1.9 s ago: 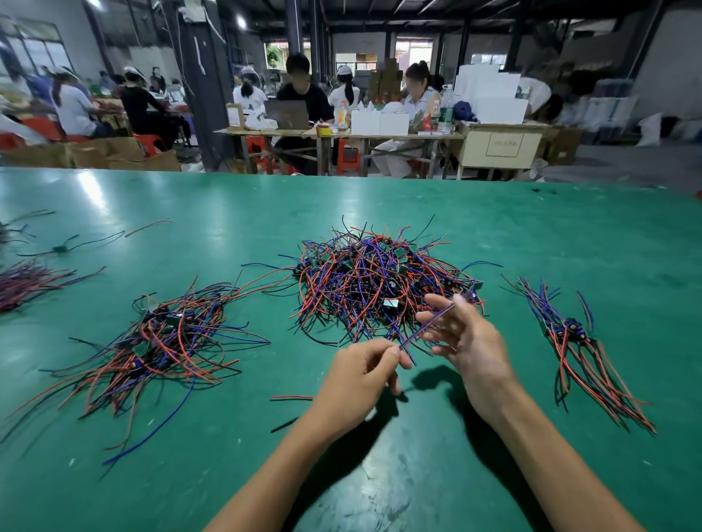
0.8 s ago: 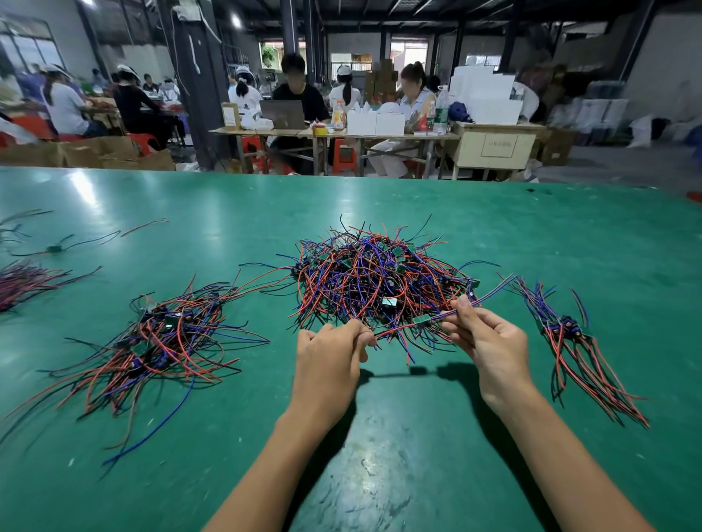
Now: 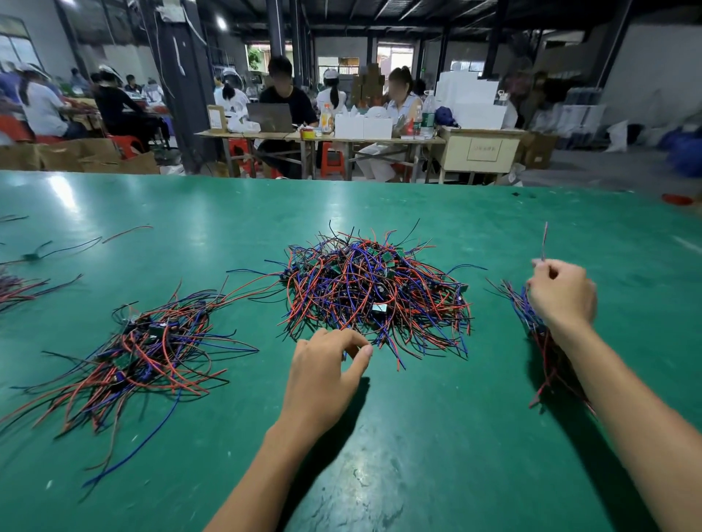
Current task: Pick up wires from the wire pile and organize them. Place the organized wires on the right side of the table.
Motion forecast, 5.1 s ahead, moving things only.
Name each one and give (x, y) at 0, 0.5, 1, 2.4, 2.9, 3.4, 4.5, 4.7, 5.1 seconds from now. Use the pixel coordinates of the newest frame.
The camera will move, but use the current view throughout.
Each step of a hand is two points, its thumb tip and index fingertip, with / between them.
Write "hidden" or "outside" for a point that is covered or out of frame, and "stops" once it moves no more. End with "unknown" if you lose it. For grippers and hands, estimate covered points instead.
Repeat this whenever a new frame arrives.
small circuit module with red, black and blue wires: hidden hidden (448, 288) (382, 358) (365, 372) (387, 399) (379, 312) (417, 314) (393, 371)
left hand: (371, 343)/(369, 349) (370, 345)/(369, 350) (378, 350)/(378, 355) (378, 350)/(391, 345) (373, 350)/(387, 353) (405, 381)/(414, 394) (371, 325)/(366, 315) (361, 332)/(365, 315) (400, 356)/(391, 336)
right hand: (543, 267)/(532, 275) (459, 296)/(457, 311) (491, 293)/(485, 295) (386, 323)/(372, 332) (373, 335)/(350, 341) (428, 319)/(406, 317) (395, 306)/(383, 310) (413, 300)/(401, 290) (379, 335)/(375, 330)

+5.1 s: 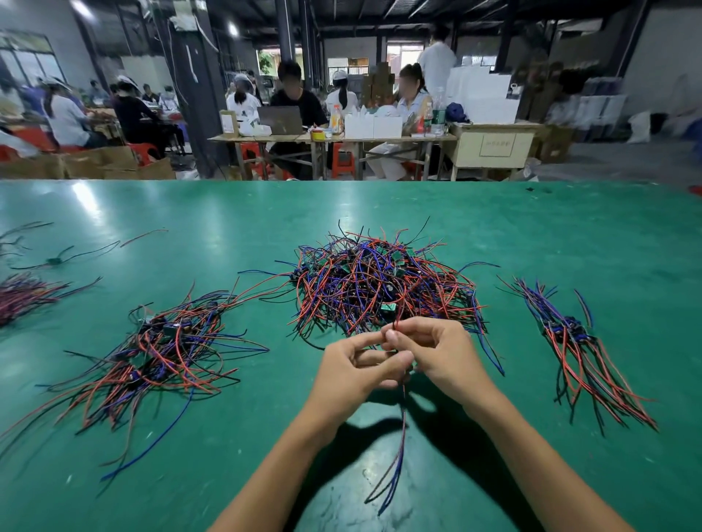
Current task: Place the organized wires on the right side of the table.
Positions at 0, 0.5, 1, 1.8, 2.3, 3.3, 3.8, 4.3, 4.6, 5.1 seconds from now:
small circuit module with red, black and blue wires: (403, 371) (397, 370) (380, 373) (395, 411) (374, 375) (428, 312) (431, 318) (448, 308) (443, 309) (558, 318)
left hand: (409, 356)/(400, 335) (399, 351)/(409, 352) (387, 348)/(400, 359) (412, 390)/(419, 406) (382, 344)/(398, 353) (362, 337)/(366, 343) (361, 339)/(366, 349) (359, 332)/(357, 351) (348, 324)/(351, 333) (332, 320)/(343, 331)
right hand: (388, 334)/(384, 330) (387, 329)/(386, 332) (386, 331)/(374, 336) (443, 324)/(436, 324) (382, 328)/(375, 336) (448, 293)/(445, 300) (449, 298)/(445, 299) (468, 294)/(466, 302) (463, 295)/(462, 307) (549, 311)/(544, 312)

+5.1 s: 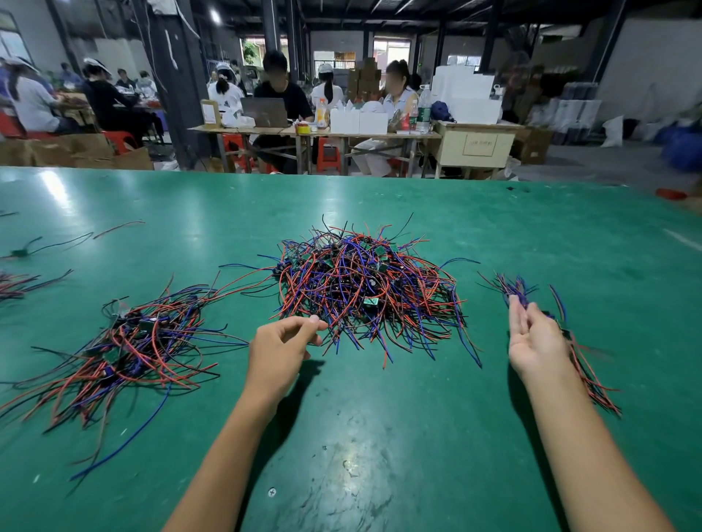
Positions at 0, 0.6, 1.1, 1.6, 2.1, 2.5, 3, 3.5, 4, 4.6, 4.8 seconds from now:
small circuit module with red, black and blue wires: hidden hidden (455, 306) (328, 302) (330, 313) (351, 338) (138, 358) hidden hidden hidden hidden
small circuit module with red, black and blue wires: hidden hidden hidden hidden hidden hidden hidden (375, 329) (374, 319) (381, 356) (376, 357)
left hand: (315, 314)/(326, 324) (327, 322)/(336, 334) (335, 327)/(341, 340) (315, 297)/(349, 307) (345, 315)/(354, 304) (366, 346)/(372, 338) (168, 330)/(121, 334) (329, 338)/(336, 321) (358, 342)/(356, 307) (365, 347)/(356, 351) (356, 340)/(350, 343)
right hand: (525, 305)/(520, 306) (474, 308)/(513, 300) (475, 304)/(476, 309) (371, 323)/(366, 314) (379, 312)/(348, 323) (361, 326)/(349, 335) (375, 341)/(377, 343) (391, 328)/(394, 331) (416, 302)/(411, 306) (402, 318)/(395, 301) (371, 365)/(368, 349)

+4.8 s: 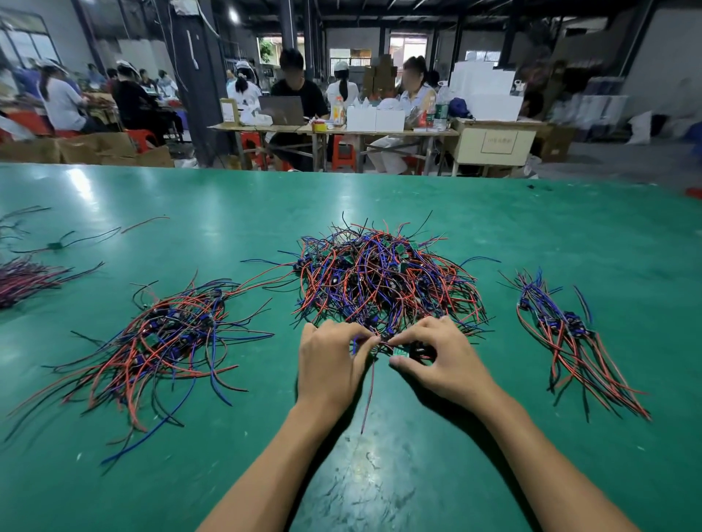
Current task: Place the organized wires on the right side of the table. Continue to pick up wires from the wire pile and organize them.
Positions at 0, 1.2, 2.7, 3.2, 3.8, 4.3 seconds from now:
small circuit module with red, black and blue wires: (397, 352) (401, 308) (382, 314) (418, 300) (416, 332) (396, 343)
left hand: (378, 335)/(372, 338) (389, 332)/(381, 339) (391, 317)/(377, 326) (344, 296)/(353, 302) (385, 312)/(400, 324) (403, 327)/(414, 337)
right hand: (392, 360)/(390, 344) (416, 307)/(402, 294) (397, 306)/(381, 311) (430, 292)/(417, 302) (410, 309)/(392, 310) (398, 315)/(374, 315)

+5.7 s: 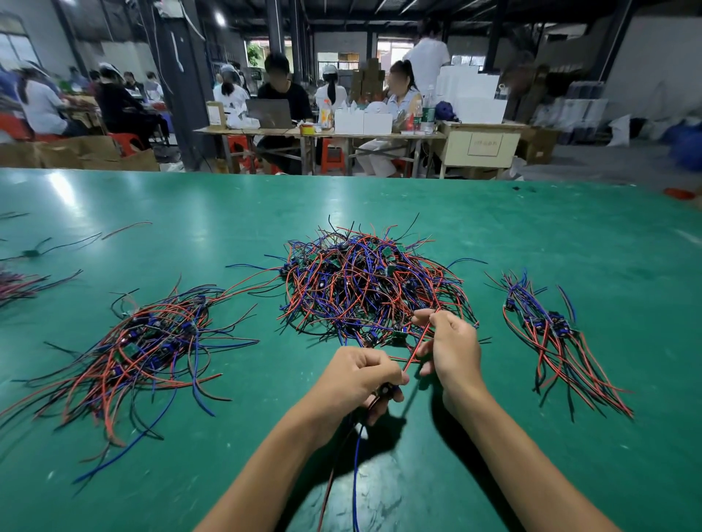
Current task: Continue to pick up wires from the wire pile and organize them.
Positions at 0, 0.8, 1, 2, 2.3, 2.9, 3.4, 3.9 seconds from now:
small circuit module with red, black and blue wires: (386, 390) (347, 315) (362, 318) (426, 313) (401, 348) (370, 362) (375, 373) (384, 385)
left hand: (406, 377)/(396, 394) (341, 310)/(351, 308) (352, 316)/(357, 309) (271, 305)/(319, 311) (381, 320)/(403, 332) (379, 339)/(384, 339) (386, 351)/(389, 363) (401, 369)/(393, 382)
right hand: (432, 319)/(412, 317) (369, 326)/(367, 319) (392, 307)/(377, 317) (419, 292)/(414, 305) (393, 316)/(392, 339) (381, 325)/(363, 328) (389, 320)/(370, 326) (434, 306)/(420, 302)

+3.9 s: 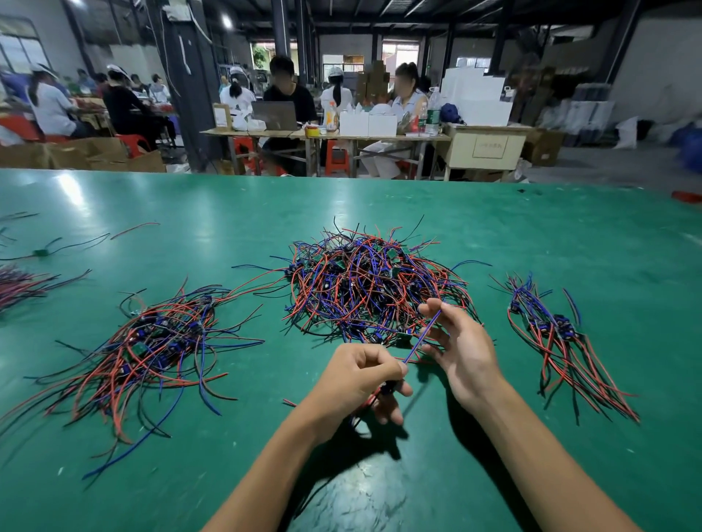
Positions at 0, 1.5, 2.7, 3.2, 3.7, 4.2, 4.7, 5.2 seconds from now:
small circuit module with red, black and blue wires: (388, 386) (381, 321) hidden hidden hidden hidden hidden hidden
small circuit module with red, black and blue wires: hidden (378, 340) (378, 340) (397, 333) (371, 322) (439, 341) (399, 379) (387, 382)
left hand: (406, 370)/(398, 383) (366, 337)/(368, 326) (375, 338)/(378, 357) (387, 333)/(383, 362) (362, 316)/(376, 316) (380, 342)/(396, 327) (395, 366)/(419, 360) (398, 355)/(410, 364)
right hand: (439, 308)/(425, 304) (415, 316)/(428, 306) (487, 296)/(487, 274) (410, 332)/(411, 331) (377, 347)/(373, 347) (427, 317)/(418, 330) (403, 346)/(401, 346) (395, 341)/(378, 345)

